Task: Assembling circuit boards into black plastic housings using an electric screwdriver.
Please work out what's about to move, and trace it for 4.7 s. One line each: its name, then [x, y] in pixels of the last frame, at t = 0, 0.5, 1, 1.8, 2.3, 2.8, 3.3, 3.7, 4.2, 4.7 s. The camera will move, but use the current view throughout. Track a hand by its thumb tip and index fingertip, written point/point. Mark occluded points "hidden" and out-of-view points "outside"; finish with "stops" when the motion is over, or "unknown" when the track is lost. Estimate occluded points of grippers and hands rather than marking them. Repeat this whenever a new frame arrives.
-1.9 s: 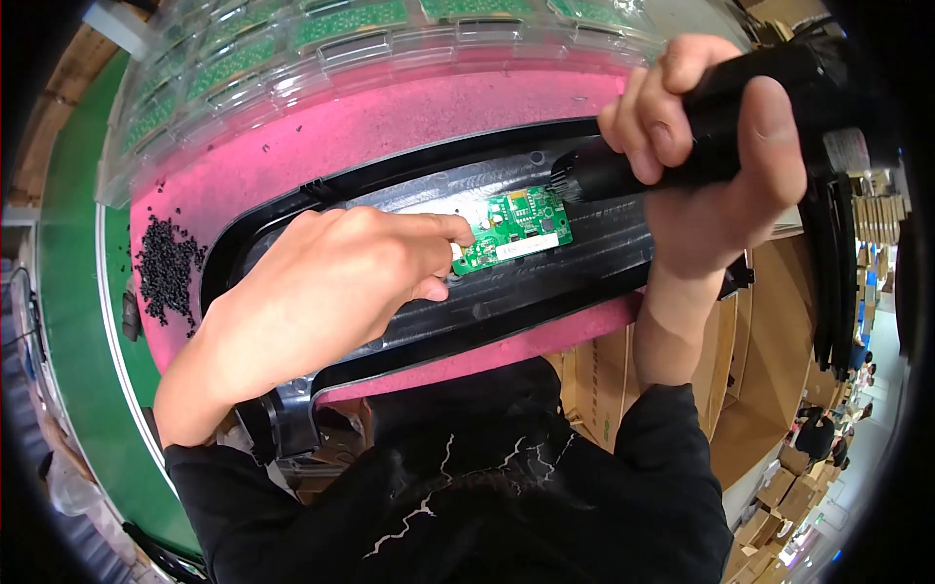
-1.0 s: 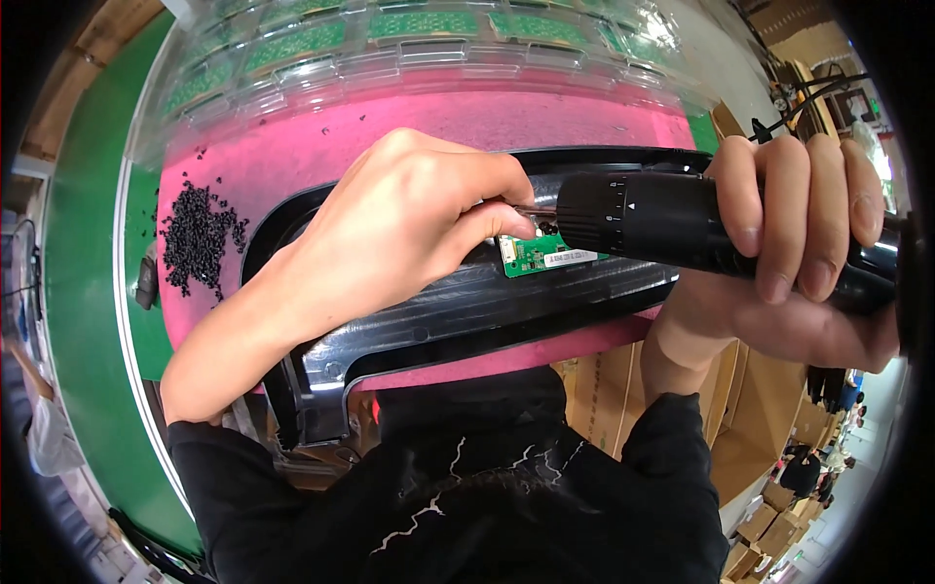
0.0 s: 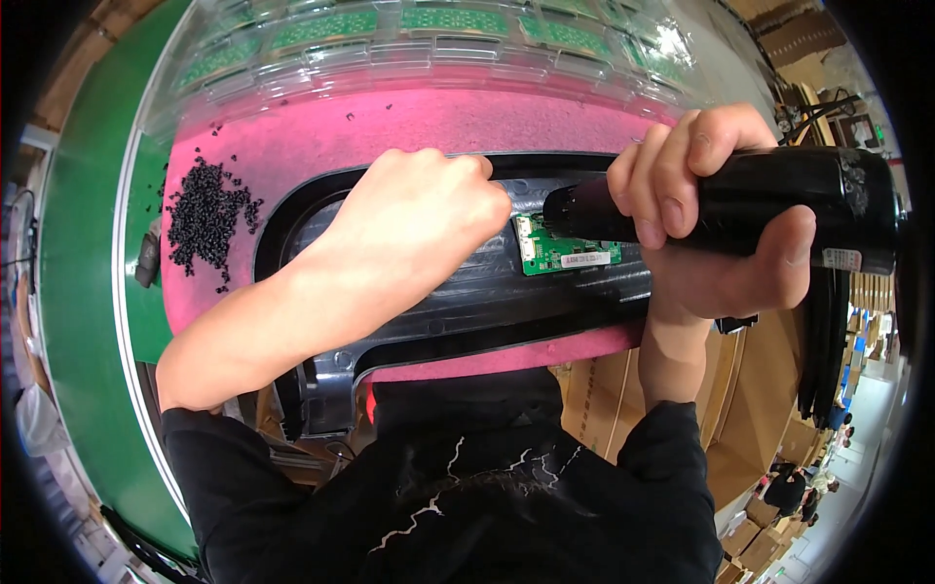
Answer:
black electric screwdriver: [716, 201] [703, 148] [726, 228] [729, 253] [717, 268] [706, 257] [697, 275] [703, 263] [717, 193] [732, 169]
green circuit board: [567, 248] [567, 248] [567, 248] [564, 236] [562, 234] [567, 233] [565, 232] [550, 230] [570, 242] [561, 243]
left hand: [450, 217]/[453, 205] [457, 222]/[451, 209] [525, 223]/[521, 203] [468, 194]/[482, 170] [446, 211]/[448, 195] [498, 203]/[512, 177] [485, 217]/[494, 194] [478, 224]/[482, 202] [478, 191]/[505, 157] [484, 205]/[513, 157]
right hand: [835, 229]/[694, 151] [748, 150]/[618, 120] [879, 307]/[831, 219] [852, 326]/[744, 221] [806, 408]/[726, 251] [827, 339]/[735, 233] [797, 412]/[729, 252] [754, 429]/[650, 229] [838, 202]/[759, 130] [750, 136]/[671, 96]

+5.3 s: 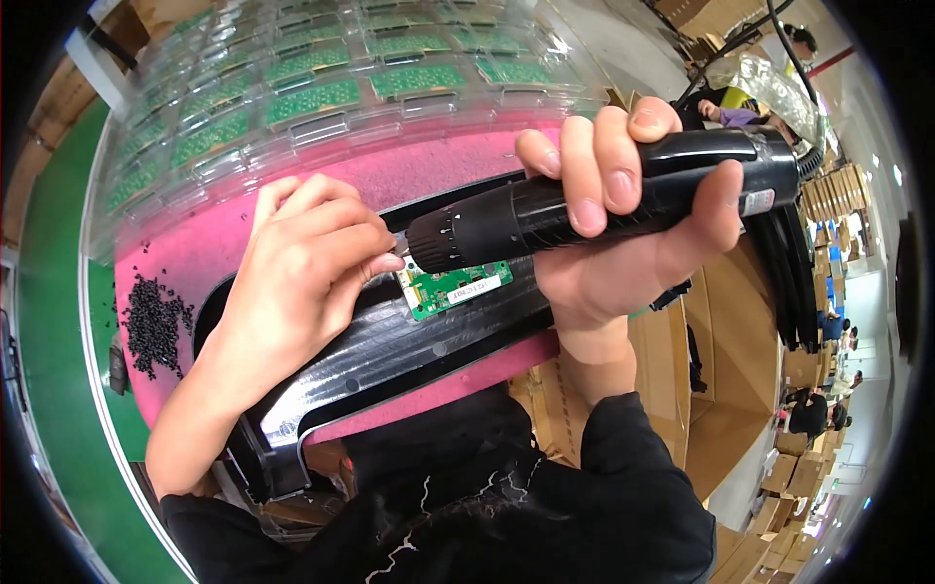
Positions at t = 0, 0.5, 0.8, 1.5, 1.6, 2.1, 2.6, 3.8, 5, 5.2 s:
black electric screwdriver: [592, 197] [621, 223] [598, 234] [646, 213] [659, 216] [640, 213] [600, 270] [632, 187] [549, 123] [549, 123]
black plastic housing: [431, 310] [431, 310] [431, 310] [422, 306] [431, 303] [424, 303] [419, 324] [424, 301] [409, 279] [428, 296]
green circuit board: [456, 285] [456, 285] [456, 285] [449, 276] [460, 274] [453, 275] [452, 266] [452, 274] [441, 258] [452, 294]
left hand: [380, 265]/[377, 249] [374, 254]/[387, 232] [397, 273]/[398, 252] [387, 290]/[401, 235] [386, 290]/[401, 242] [379, 293]/[397, 248] [415, 318]/[403, 291] [380, 283]/[397, 236] [232, 283]/[240, 247] [259, 334]/[262, 304]
right hand: [757, 177]/[654, 121] [803, 239]/[735, 172] [796, 257]/[717, 180] [748, 240]/[650, 174] [742, 225]/[643, 166] [723, 205]/[632, 164] [790, 294]/[730, 223] [632, 216]/[560, 180] unknown

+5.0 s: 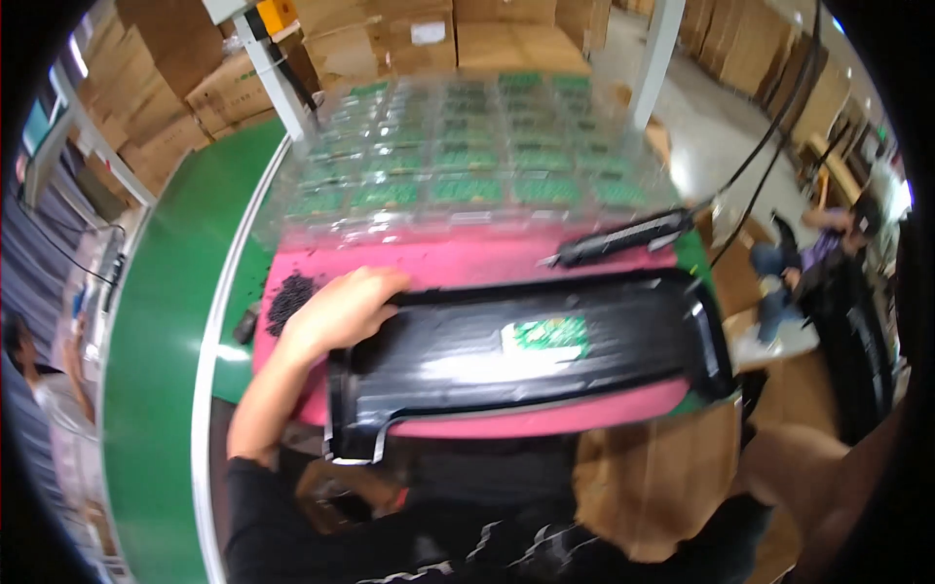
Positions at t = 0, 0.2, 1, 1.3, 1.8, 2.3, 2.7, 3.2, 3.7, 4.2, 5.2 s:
black plastic housing: [519, 350] [530, 369] [189, 202] [141, 358] [153, 456] stops
green circuit board: [546, 339] [550, 370] [182, 260] [125, 351] hidden hidden hidden hidden [146, 462] stops
black plastic housing: hidden hidden hidden hidden [870, 346] [855, 347] [862, 353] [680, 326] [541, 358] [539, 373] [524, 366]
green circuit board: hidden hidden hidden hidden hidden hidden hidden hidden hidden [518, 83] [529, 240]
left hand: [381, 312]/[395, 289] [389, 357]/[399, 336] [179, 435]/[154, 418] [169, 433]/[138, 411] [159, 384]/[145, 396] [162, 264]/[81, 202] unknown

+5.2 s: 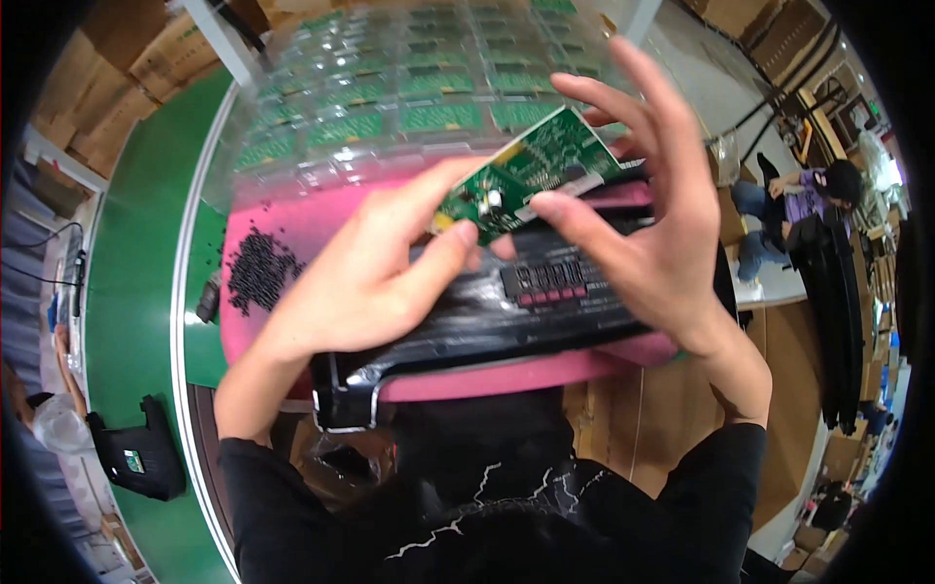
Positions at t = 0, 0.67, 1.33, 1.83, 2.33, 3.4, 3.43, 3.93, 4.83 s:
black electric screwdriver: [609, 181] [609, 181] [609, 181] [609, 181] [609, 181] [655, 215] [662, 219] [665, 255] [659, 243]
green circuit board: [529, 175] [551, 271] [542, 290] [519, 283] stops
bunch of small black screws: hidden hidden hidden hidden hidden [511, 240] [515, 238] [513, 234] [531, 221]
left hand: [473, 232]/[506, 182] [490, 300]/[512, 242] [491, 319]/[505, 268] [485, 287]/[481, 225] [299, 282]/[307, 261] [497, 234]/[495, 219] [501, 234]/[497, 221] [500, 264]/[499, 245] [486, 248]/[493, 222]
right hand: [560, 189]/[587, 77] [592, 302]/[603, 246] [586, 310]/[589, 265] [597, 311]/[591, 249] [700, 175]/[695, 147] [768, 167]/[705, 128] [774, 178]/[714, 138] [797, 253]/[747, 180] [757, 245]/[691, 164]

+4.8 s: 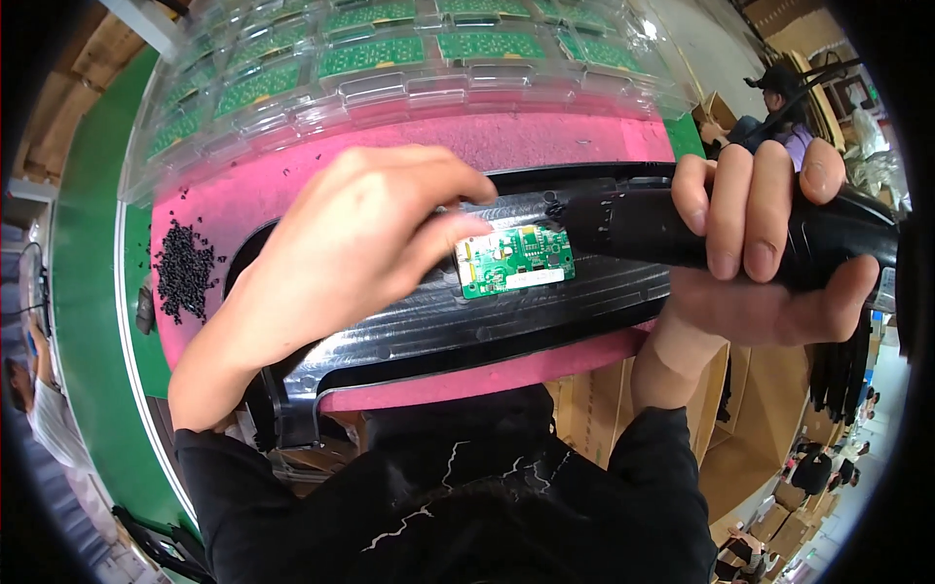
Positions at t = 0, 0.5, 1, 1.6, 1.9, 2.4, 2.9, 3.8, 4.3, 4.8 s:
black electric screwdriver: [716, 234] [688, 252] [716, 184] [702, 154] [699, 239] [708, 251] [691, 267] [662, 232] [657, 229] [626, 143]
bunch of small black screws: [554, 209] [507, 262] [511, 264] [515, 266] [518, 268] [537, 258] [516, 272] [455, 245] [441, 247] [463, 249]
left hand: [468, 228]/[474, 191] [479, 276]/[481, 245] [464, 260]/[461, 242] [428, 279]/[432, 267] [477, 270]/[461, 254] [481, 266]/[477, 252] [482, 303]/[463, 266] [427, 233]/[419, 224] [414, 243]/[418, 228] [430, 232]/[404, 235]
right hand: [861, 311]/[818, 180] [863, 330]/[823, 215] [776, 160]/[694, 109] [730, 146]/[641, 103] [848, 265]/[781, 184] [863, 291]/[830, 213] [852, 323]/[826, 240] [774, 289]/[683, 167] [752, 283]/[658, 170] [482, 163]/[483, 110]

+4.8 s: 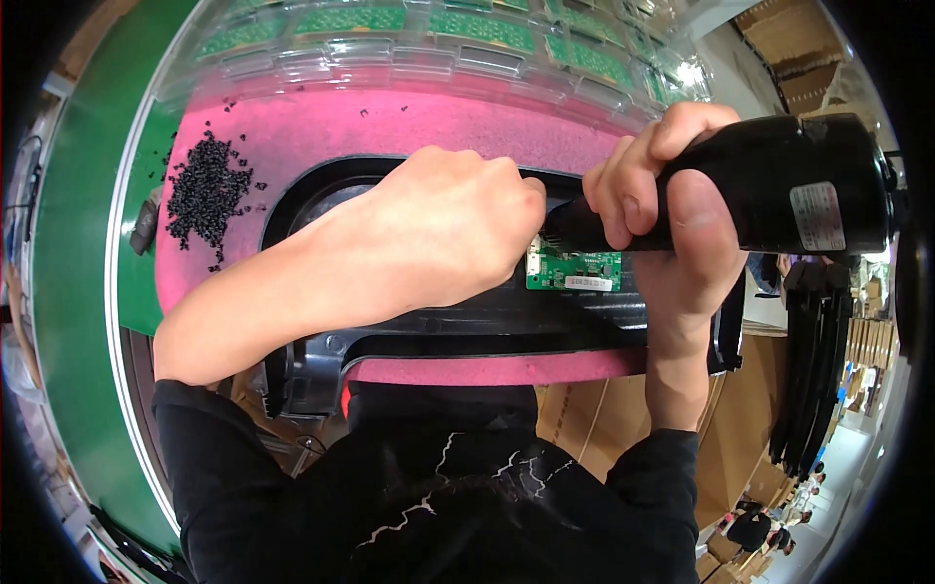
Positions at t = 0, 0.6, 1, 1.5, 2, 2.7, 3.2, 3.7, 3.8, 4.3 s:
black electric screwdriver: [716, 197] [733, 295] [731, 311] [722, 293] [704, 302] [699, 320] [735, 321] [771, 312] [770, 290] [773, 299]
bunch of small black screws: [575, 246] [591, 254] [593, 268] [572, 274] [546, 277] [531, 285] [597, 272] [666, 279] [666, 281] hidden
left hand: [515, 223]/[485, 218] [548, 276]/[537, 238] [548, 293]/[536, 254] [531, 243]/[510, 217] [551, 222]/[511, 209] [529, 235]/[517, 211] [552, 292]/[551, 252] [537, 264]/[577, 211] [524, 257]/[568, 207] [519, 257]/[558, 216]
right hand: [687, 186]/[654, 137] [846, 361]/[830, 293] [837, 392]/[830, 311] [799, 346]/[759, 252] [777, 371]/[748, 263] [754, 408]/[728, 283] [830, 408]/[830, 332] [824, 388]/[817, 290] [822, 326]/[793, 251] [789, 353]/[769, 270]

